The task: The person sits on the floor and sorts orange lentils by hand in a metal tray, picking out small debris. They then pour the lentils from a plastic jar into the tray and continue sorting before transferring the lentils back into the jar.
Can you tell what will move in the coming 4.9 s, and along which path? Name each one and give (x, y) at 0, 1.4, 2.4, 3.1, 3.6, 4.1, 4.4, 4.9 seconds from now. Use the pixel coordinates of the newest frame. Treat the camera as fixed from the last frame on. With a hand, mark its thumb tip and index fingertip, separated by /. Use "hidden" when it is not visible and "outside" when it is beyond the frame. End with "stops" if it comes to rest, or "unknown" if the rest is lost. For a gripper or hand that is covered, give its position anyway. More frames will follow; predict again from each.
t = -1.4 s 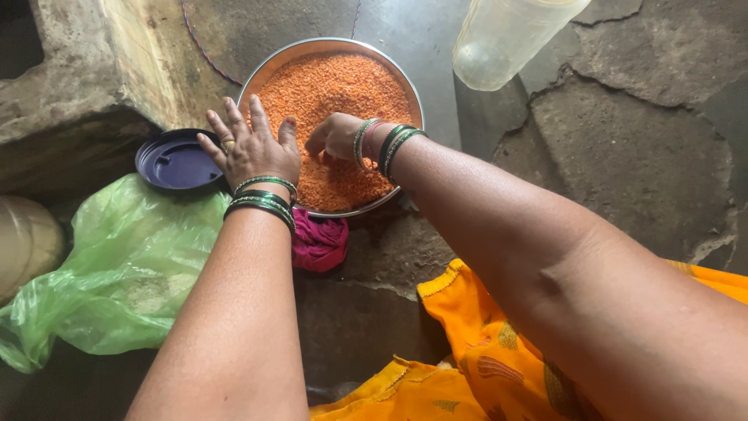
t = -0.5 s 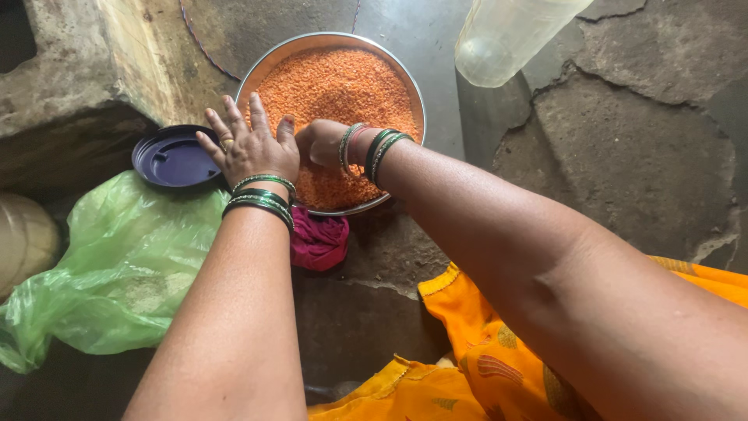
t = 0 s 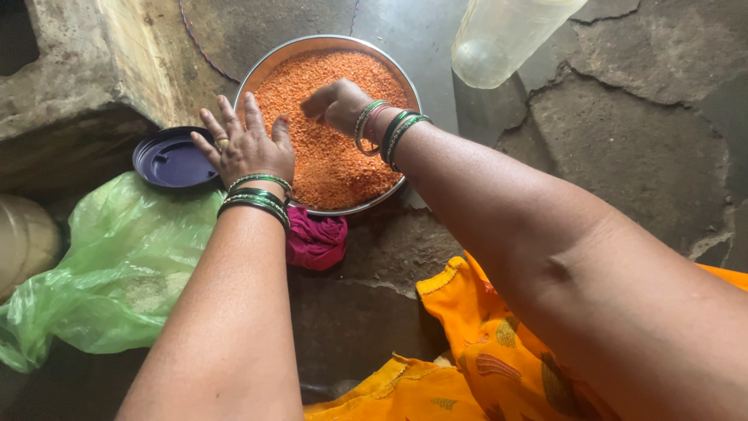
left hand: (281, 117)/(244, 94) (287, 124)/(250, 97) (291, 123)/(257, 98) (292, 123)/(256, 99) (294, 126)/(261, 104) (293, 137)/(262, 107) (281, 134)/(246, 114) (283, 126)/(228, 121)
right hand: (327, 116)/(299, 104) (359, 156)/(334, 179) (364, 147)/(342, 168) (372, 101)/(342, 96) (376, 115)/(363, 92) (351, 150)/(331, 149) (392, 92)/(382, 66) (408, 103)/(404, 92)

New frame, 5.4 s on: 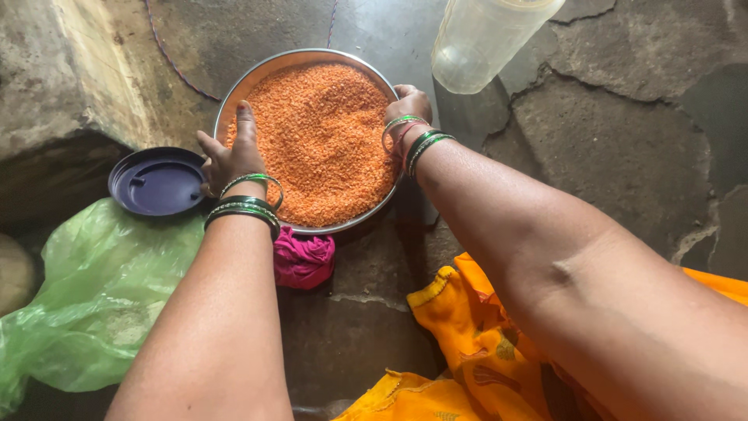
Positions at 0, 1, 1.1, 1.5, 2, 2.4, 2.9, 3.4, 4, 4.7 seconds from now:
round steel tray of orange lentils: (309, 140) (299, 112) (288, 120) (304, 137) (315, 151) (310, 150) (320, 139) stops
clear plastic jar: (489, 34) (489, 34) (489, 34) (489, 34) (489, 34) (489, 34) (488, 12) (481, 10) (443, 15) (470, 5)
left hand: (246, 104)/(196, 135) (188, 67)/(161, 100) (192, 83)/(161, 119) (203, 95)/(178, 135) (213, 110)/(207, 146) (249, 126)/(224, 152) (258, 91)/(238, 111) (270, 87)/(255, 110) (277, 86)/(260, 103) (293, 102)/(255, 105)
right hand: (399, 109)/(392, 91) (398, 77)/(392, 61) (390, 76)/(389, 59) (399, 92)/(395, 78) (395, 114)/(391, 99) (383, 81)/(380, 61) outside outside (405, 20)/(417, 8) (329, 101)/(342, 84)

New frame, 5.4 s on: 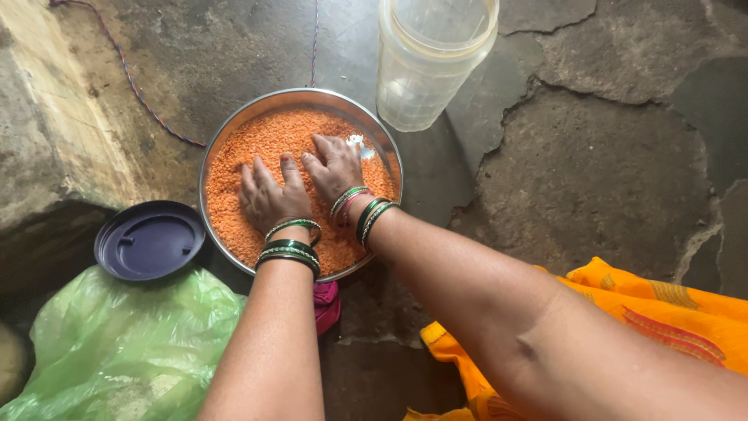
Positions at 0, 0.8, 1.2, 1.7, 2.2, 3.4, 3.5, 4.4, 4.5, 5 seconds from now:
clear plastic jar: (431, 58) (431, 58) (431, 58) (431, 58) (431, 58) (379, 3) outside (345, 29) (297, 11) (152, 71)
left hand: (287, 157)/(253, 158) (256, 131)/(283, 130) (263, 125)/(285, 119) (229, 11)/(267, 19) (267, 127)/(289, 138) (270, 89)/(254, 99) (266, 87)/(255, 100) (283, 63)/(242, 68) (278, 37)/(179, 37) (23, 65)/(54, 81)
right hand: (306, 156)/(315, 136) (312, 125)/(293, 126) (311, 119)/(289, 119) (304, 16)/(269, 6) (304, 135)/(301, 143) outside outside (417, 84)/(408, 75) (389, 54)/(378, 36) (267, 13)/(258, 14)

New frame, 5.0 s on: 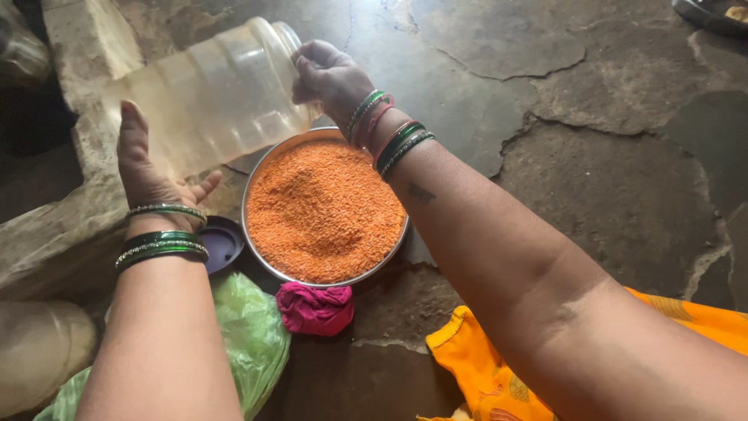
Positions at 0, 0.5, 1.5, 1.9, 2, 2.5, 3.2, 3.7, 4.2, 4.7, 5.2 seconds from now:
clear plastic jar: (208, 99) (164, 122) (130, 132) (163, 135) (175, 142) (251, 125) (269, 106) (285, 100) (280, 103) (279, 111) (210, 116)
magenta cloth: (314, 309) (314, 309) (288, 140) (256, 100) (261, 120) (224, 143) (221, 118) (240, 105) (236, 105) (244, 122) (282, 149)
left hand: (122, 100)/(138, 113) (83, 174)/(126, 160) (47, 190)/(92, 174) (81, 174)/(129, 165) (81, 177)/(130, 163) (157, 119)/(211, 87) (192, 93)/(220, 72) (214, 76)/(236, 62) (207, 95)/(234, 69) (209, 96)/(240, 76) (151, 115)/(183, 98)
right hand: (297, 57)/(291, 58) (298, 299)/(264, 283) (312, 107)/(285, 130) (268, 59)/(261, 74) (268, 78)/(258, 98) (232, 142)/(236, 141) (241, 88)/(208, 106) (225, 86)/(214, 73) (219, 93)/(206, 75) (273, 159)/(272, 150) (273, 151)/(270, 141)

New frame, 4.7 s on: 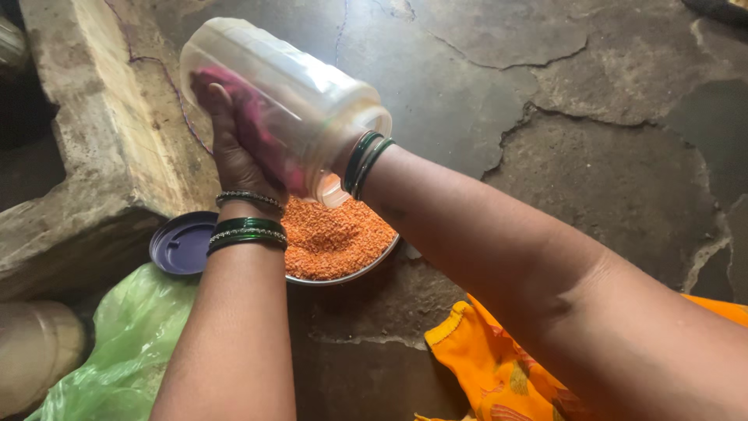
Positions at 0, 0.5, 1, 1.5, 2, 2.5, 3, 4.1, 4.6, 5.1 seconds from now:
clear plastic jar: (283, 108) (207, 112) (209, 91) (253, 63) (354, 37) (364, 35) (351, 28) (367, 57) (380, 65) (392, 64)
magenta cloth: (248, 123) (292, 154) (408, 99) (432, 134) stops
left hand: (206, 91)/(238, 69) (142, 111)/(176, 91) (181, 76)/(158, 144) (251, 58)/(175, 96) (210, 45)/(216, 48) (258, 55)/(264, 47) (249, 64)/(244, 57) (228, 94)/(233, 98) (230, 106)/(233, 111) (246, 118)/(240, 129)
right hand: (274, 158)/(272, 147) (274, 149)/(270, 139) (419, 83)/(428, 78) (350, 43)/(327, 55) (415, 84)/(404, 72) (420, 72)/(408, 61) (443, 40)/(421, 49) (363, 65)/(365, 48) (365, 64)/(369, 69) (324, 18)/(339, 13)

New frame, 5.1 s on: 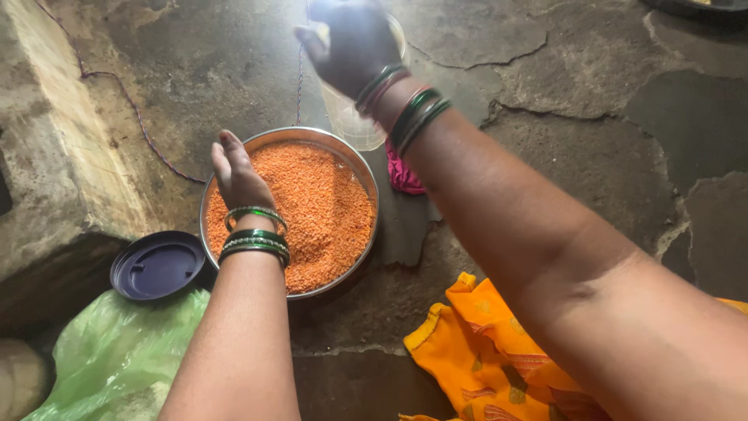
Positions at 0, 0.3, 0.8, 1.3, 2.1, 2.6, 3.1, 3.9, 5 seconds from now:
handful of orange lentils: hidden hidden hidden (297, 198) (303, 195) (292, 157) (295, 14) (345, 18) (365, 128)
left hand: (219, 133)/(214, 143) (234, 170)/(228, 180) (283, 187)/(265, 195) (261, 186)/(277, 178) (265, 175)/(284, 168) (245, 136)/(273, 129) outside outside (326, 8)/(340, 9)
right hand: (294, 28)/(309, 22) (285, 135)/(285, 136) (309, 182)/(314, 177) (310, 170)/(296, 174) (315, 166)/(301, 166) (302, 128)/(280, 125) outside outside (374, 2)/(374, 13)

